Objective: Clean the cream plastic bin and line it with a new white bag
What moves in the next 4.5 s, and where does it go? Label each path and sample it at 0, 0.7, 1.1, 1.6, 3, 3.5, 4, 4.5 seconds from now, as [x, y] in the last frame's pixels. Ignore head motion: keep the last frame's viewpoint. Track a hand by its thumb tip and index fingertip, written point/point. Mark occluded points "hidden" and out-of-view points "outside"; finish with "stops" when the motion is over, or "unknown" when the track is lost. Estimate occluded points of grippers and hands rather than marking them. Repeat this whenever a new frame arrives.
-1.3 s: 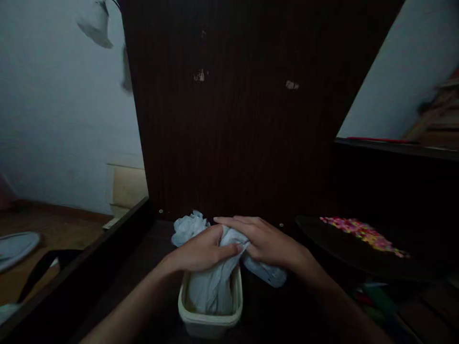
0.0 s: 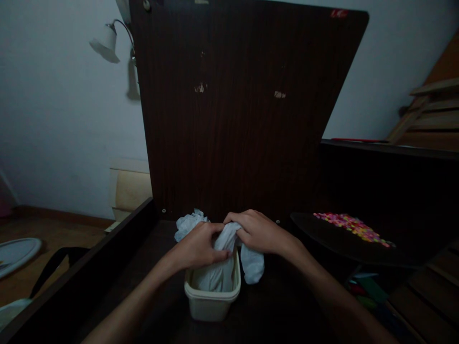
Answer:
white bin liner with rubbish: [224, 258] [240, 294] [232, 282] [223, 274] [219, 259] [215, 261] [213, 263] [209, 262]
left hand: [228, 253]/[227, 247] [226, 241]/[220, 252] [230, 274]/[225, 246] [216, 255]/[228, 263] [196, 296]/[220, 295] [184, 279]/[201, 281] unknown
right hand: [239, 230]/[222, 228] [223, 247]/[211, 233] [221, 238]/[213, 228] [223, 234]/[216, 226] [227, 240]/[233, 233] [222, 239]/[224, 233] [219, 238]/[221, 233] [212, 262]/[215, 244]

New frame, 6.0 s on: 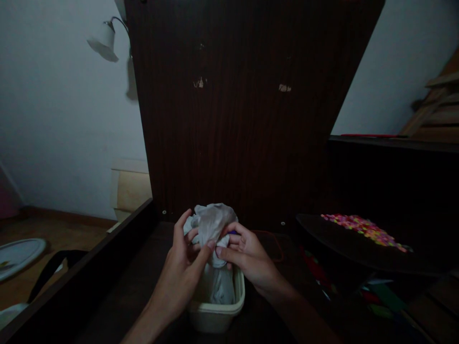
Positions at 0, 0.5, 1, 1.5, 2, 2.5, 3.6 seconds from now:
white bin liner with rubbish: [217, 253] [212, 260] [216, 265] [217, 256] [236, 261] [213, 262] [217, 265]
left hand: [210, 237]/[191, 212] [211, 232]/[197, 208] [213, 232]/[210, 232] [214, 235]/[216, 225] [219, 272]/[234, 262] [191, 257]/[196, 243] [215, 235]/[214, 231]
right hand: [210, 253]/[221, 237] [218, 267]/[217, 257] [228, 246]/[223, 236] [226, 249]/[222, 233] [228, 244]/[223, 239] [214, 263]/[218, 242] [227, 259]/[228, 247]

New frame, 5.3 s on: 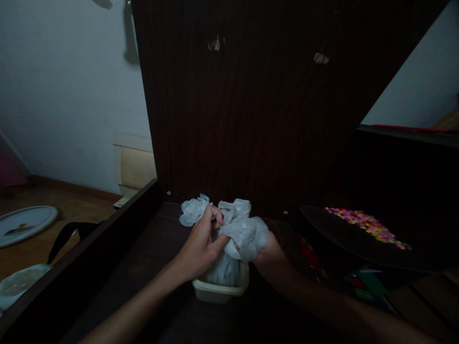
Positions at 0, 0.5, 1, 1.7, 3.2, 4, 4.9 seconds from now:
white bin liner with rubbish: [232, 244] [224, 253] [225, 255] [227, 248] [223, 252] [227, 251] [228, 255]
left hand: [227, 233]/[223, 227] [225, 226]/[226, 243] [224, 233]/[236, 244] [234, 252]/[230, 248] [225, 227]/[221, 216] [230, 226]/[225, 221] [229, 224]/[234, 231]

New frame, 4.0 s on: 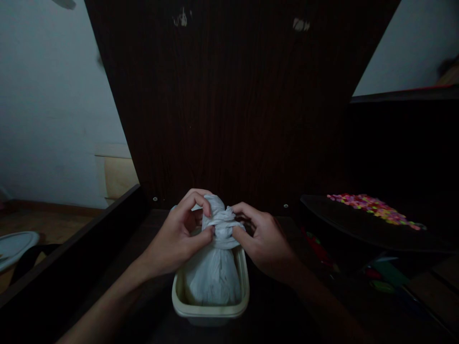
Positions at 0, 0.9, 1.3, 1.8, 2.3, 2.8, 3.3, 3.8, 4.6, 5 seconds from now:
white bin liner with rubbish: [216, 258] [217, 262] [218, 264] [216, 265] [217, 268] [217, 267] [215, 271] [212, 266] [217, 262] [219, 263]
left hand: [217, 225]/[210, 219] [216, 222]/[224, 231] [220, 232]/[225, 251] [215, 223]/[218, 224] [220, 226]/[221, 228] [218, 225]/[220, 231] [223, 259]/[224, 226] [208, 216]/[206, 221] [231, 242]/[222, 214] [223, 248]/[217, 245]
right hand: [232, 227]/[224, 222] [233, 227]/[232, 211] [230, 226]/[227, 223] [229, 228]/[221, 234] [227, 232]/[227, 239] [228, 234]/[232, 224] [226, 230]/[227, 219] [229, 240]/[217, 234] [225, 228]/[225, 223] [235, 212]/[240, 211]

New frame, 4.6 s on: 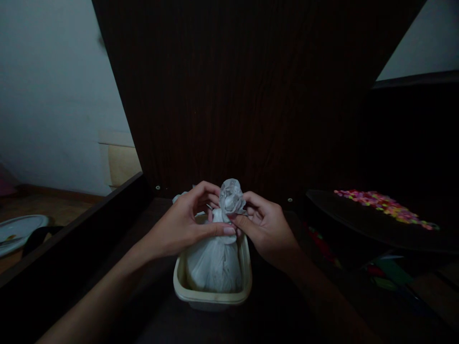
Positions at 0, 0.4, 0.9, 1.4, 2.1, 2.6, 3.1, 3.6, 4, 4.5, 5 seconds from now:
white bin liner with rubbish: [219, 250] [221, 252] [221, 252] [222, 252] [217, 251] [220, 250] [218, 250] [218, 250] [221, 245] [224, 250] [279, 180]
dark red bin rim ring: [276, 222] [276, 222] [276, 222] [276, 222] [276, 222] [271, 227] [279, 257] [281, 278] stops
left hand: [235, 231]/[226, 203] [226, 237]/[220, 234] [235, 240]/[217, 240] [234, 225]/[222, 229] [228, 221]/[237, 203] [220, 216]/[233, 201] [221, 213]/[228, 203] [215, 208]/[221, 209] [220, 260]/[220, 216] [216, 300]/[226, 215] [211, 313]/[221, 204]
right hand: [229, 217]/[229, 212] [240, 201]/[245, 201] [249, 192]/[254, 195] [255, 192]/[254, 185] [274, 255]/[268, 250] [271, 241]/[264, 234] [290, 276]/[278, 275] [307, 307]/[284, 296] [225, 255]/[214, 250] [227, 235]/[220, 234] [302, 157]/[304, 165]

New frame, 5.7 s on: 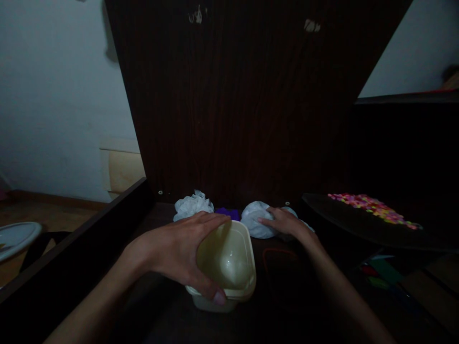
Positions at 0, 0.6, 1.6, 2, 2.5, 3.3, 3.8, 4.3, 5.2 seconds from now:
white bin liner with rubbish: [262, 220] [270, 223] [276, 221] stops
cream plastic bin: [224, 265] [219, 262] [176, 225] [168, 211] [178, 215] [173, 211] [174, 212] [176, 212] [182, 217]
purple cloth: [227, 214] [227, 214] [221, 218] [223, 218] [218, 215] [219, 217] [224, 210] [218, 216] [223, 216]
left hand: [217, 305]/[233, 224] [209, 285]/[215, 207] [180, 254]/[177, 208] [175, 237]/[155, 198] [183, 244]/[161, 202] [177, 238]/[153, 200] [176, 238]/[154, 200] [177, 238]/[156, 200] [178, 244]/[160, 201]
right hand: [261, 218]/[266, 213] [250, 208]/[251, 207] [222, 216]/[225, 210] [222, 215]/[226, 210] [218, 217]/[221, 212] [219, 224]/[220, 218] [225, 202]/[229, 204] [218, 219]/[221, 215] [225, 212]/[227, 206]

